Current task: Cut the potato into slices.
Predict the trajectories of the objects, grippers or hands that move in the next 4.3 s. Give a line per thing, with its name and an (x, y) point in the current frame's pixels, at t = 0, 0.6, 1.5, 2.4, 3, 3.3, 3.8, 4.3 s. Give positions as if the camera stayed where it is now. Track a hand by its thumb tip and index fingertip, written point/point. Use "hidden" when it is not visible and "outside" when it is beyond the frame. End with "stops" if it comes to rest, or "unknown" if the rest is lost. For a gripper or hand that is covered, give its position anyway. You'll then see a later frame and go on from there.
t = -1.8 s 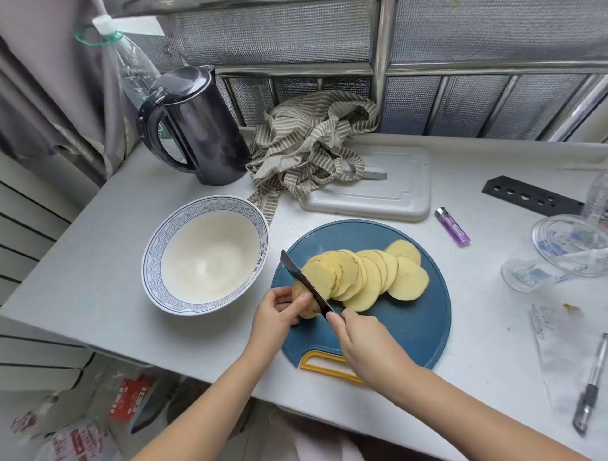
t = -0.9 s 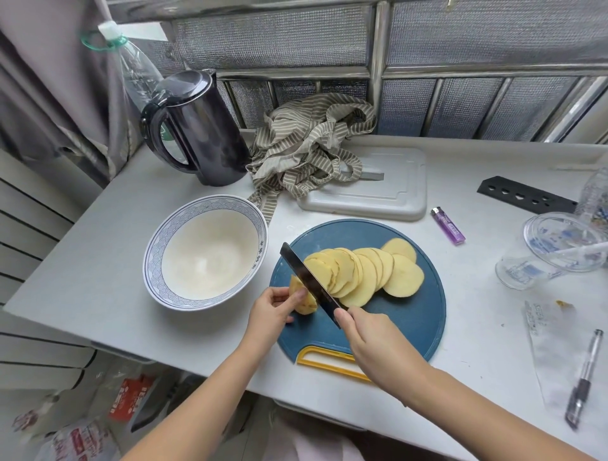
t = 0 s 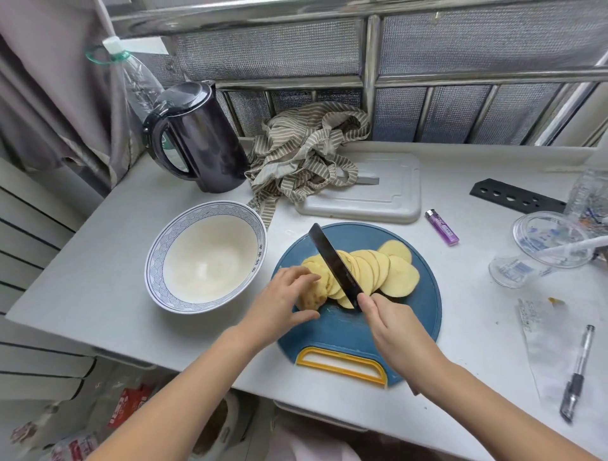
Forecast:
black kitchen knife: (346, 280) (355, 290) (319, 332) (315, 342) (309, 333) (312, 332) (305, 322) (312, 337)
potato end piece: (312, 295) (311, 299) (294, 332) stops
left hand: (318, 312)/(317, 275) (317, 324)/(313, 281) (292, 318)/(297, 345) (289, 317)/(301, 348) (298, 310)/(300, 346) (294, 316)/(298, 346) (291, 316)/(297, 350) (275, 312)/(293, 343)
right hand: (361, 292)/(368, 324) (371, 304)/(375, 334) (335, 350)/(353, 364) (329, 366)/(344, 370) (321, 359)/(337, 365) (319, 350)/(336, 362) (315, 336)/(333, 357) (326, 363)/(341, 371)

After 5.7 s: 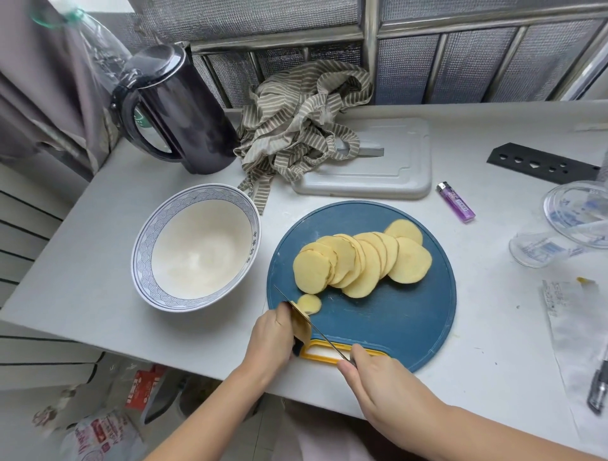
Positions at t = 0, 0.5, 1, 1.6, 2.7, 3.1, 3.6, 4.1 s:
black kitchen knife: (320, 334) (312, 325) (306, 325) (300, 319) (312, 339) (315, 341) (312, 336) (306, 329)
right hand: (336, 358)/(356, 377) (322, 345)/(343, 358) (314, 343)/(334, 356) (314, 332)/(335, 353) (329, 360)/(356, 378) (328, 364)/(352, 380) (323, 354)/(346, 366) (314, 344)/(336, 355)

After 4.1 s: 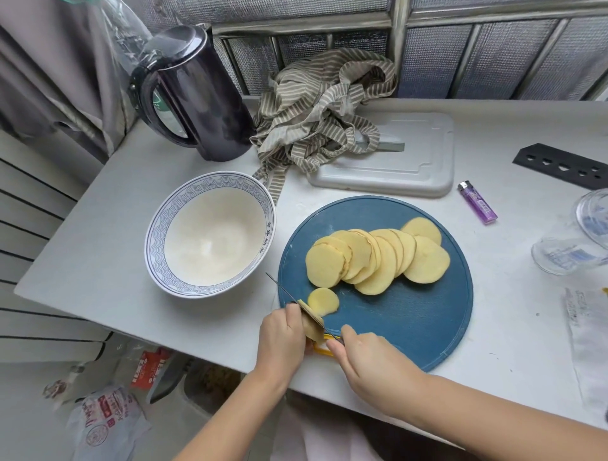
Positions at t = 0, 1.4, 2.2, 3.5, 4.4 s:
black kitchen knife: (317, 323) (311, 304) (316, 329) (319, 325) (312, 327)
potato end piece: (311, 324) (307, 319) (305, 313) (313, 319) (309, 318)
left hand: (290, 302)/(303, 323) (285, 298)/(301, 331) (279, 302)/(293, 313) (283, 300)/(303, 319) (280, 302)/(301, 313)
right hand: (325, 339)/(346, 351) (325, 303)/(344, 328) (347, 378)/(357, 369) (332, 343)/(357, 365) (324, 349)/(345, 360)

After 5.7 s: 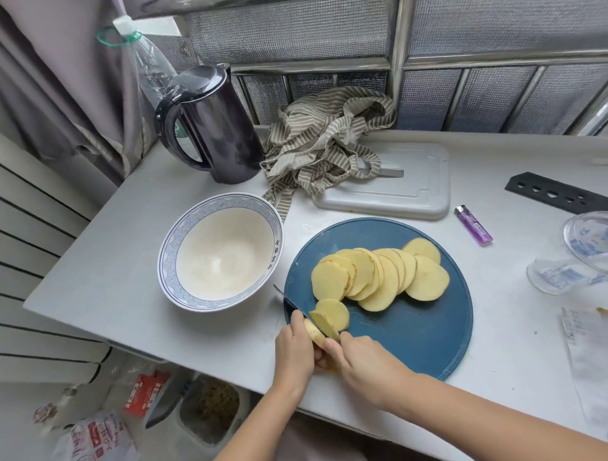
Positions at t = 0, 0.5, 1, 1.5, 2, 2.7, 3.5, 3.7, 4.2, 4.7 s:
black kitchen knife: (312, 319) (320, 321) (322, 330) (328, 325) (331, 326) (341, 320) (323, 346) (317, 350) (331, 319) (322, 339)
potato end piece: (314, 332) (319, 339) (323, 340) (322, 335) (323, 334) (298, 348) (303, 360) (300, 361) (295, 335) (313, 340)
left hand: (297, 314)/(314, 338) (316, 325)/(327, 343) (329, 331)/(326, 339) (326, 333)/(331, 341) (328, 331)/(331, 342) (295, 340)/(292, 350) (299, 350)/(304, 350) (297, 351)/(303, 349) (294, 342)/(293, 340) (310, 331)/(319, 349)
right hand: (323, 338)/(341, 356) (333, 324)/(358, 357) (342, 344)/(365, 372) (350, 343)/(372, 371) (355, 346)/(371, 374) (362, 335)/(382, 369) (340, 357)/(360, 388) (336, 360)/(357, 392) (349, 332)/(370, 364) (340, 361)/(356, 387)

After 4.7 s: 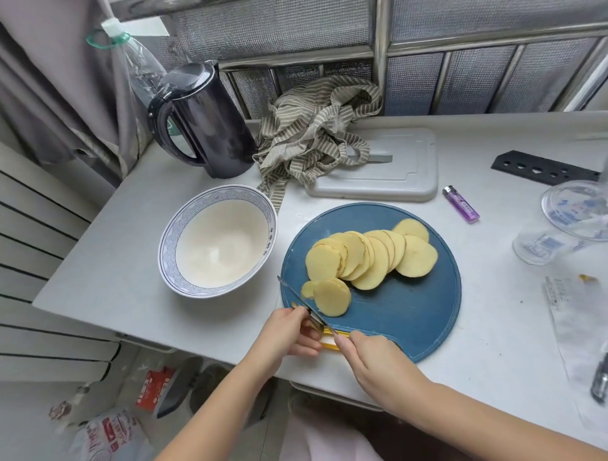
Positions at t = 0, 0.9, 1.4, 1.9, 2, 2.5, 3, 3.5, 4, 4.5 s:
black kitchen knife: (316, 316) (321, 328) (318, 327) (317, 325) (313, 323) (312, 313) (310, 311) (314, 309) (337, 277) (389, 265)
potato end piece: (309, 319) (308, 320) (308, 320) (308, 317) (308, 317) (309, 319) (307, 320) (300, 335) (316, 302) (298, 306)
left hand: (306, 311)/(315, 327) (309, 324)/(322, 337) (310, 323)/(319, 335) (310, 320)/(316, 333) (311, 322)/(312, 333) (312, 326)/(309, 333) (304, 326)/(313, 339) (295, 336)/(301, 354) (325, 308)/(312, 325) (302, 312)/(300, 315)
right hand: (333, 334)/(350, 358) (348, 349)/(356, 370) (334, 344)/(352, 367) (326, 338)/(344, 365) (326, 336)/(342, 360) (323, 327)/(333, 353) (327, 321)/(327, 342) (330, 308)/(341, 340) (343, 264)/(352, 297) (400, 260)/(413, 294)

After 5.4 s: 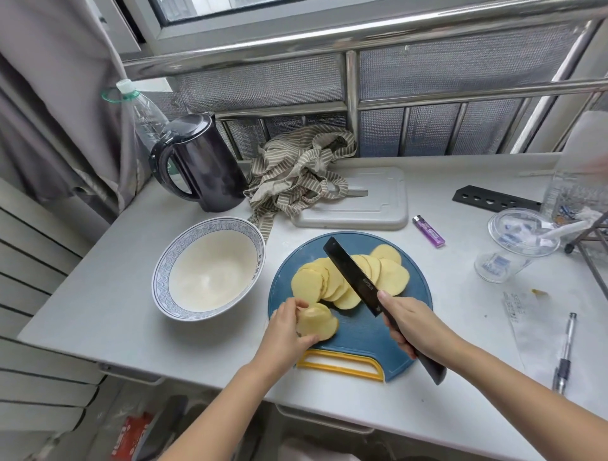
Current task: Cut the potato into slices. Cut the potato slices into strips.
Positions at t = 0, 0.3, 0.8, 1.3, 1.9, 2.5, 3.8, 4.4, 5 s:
black kitchen knife: (369, 293) (369, 296) (388, 338) (376, 325) (366, 305) stops
potato end piece: (310, 320) (320, 335) (286, 332) (267, 324) (256, 326) (253, 329) (307, 285) (307, 285) (299, 292)
small round potato slice: (295, 312) (295, 312) (295, 312) (295, 312) (295, 312) hidden (377, 262) (371, 267) (303, 282)
small stack of potato slices: (321, 323) (324, 337) (288, 333) (269, 325) (258, 327) (256, 329) (311, 286) (311, 285) (302, 293)
left hand: (320, 334)/(309, 305) (325, 342)/(324, 329) (295, 343)/(292, 324) (277, 334)/(273, 321) (269, 334)/(262, 323) (262, 340)/(256, 321) (318, 290)/(299, 282) (327, 304)/(299, 262) (323, 301)/(285, 268)
right hand: (376, 292)/(388, 324) (380, 298)/(393, 329) (397, 348)/(425, 351) (400, 330)/(412, 316) (296, 303)/(294, 297) (292, 311)/(292, 310) (373, 248)/(377, 253) (365, 251)/(371, 254) (304, 285)/(300, 285)

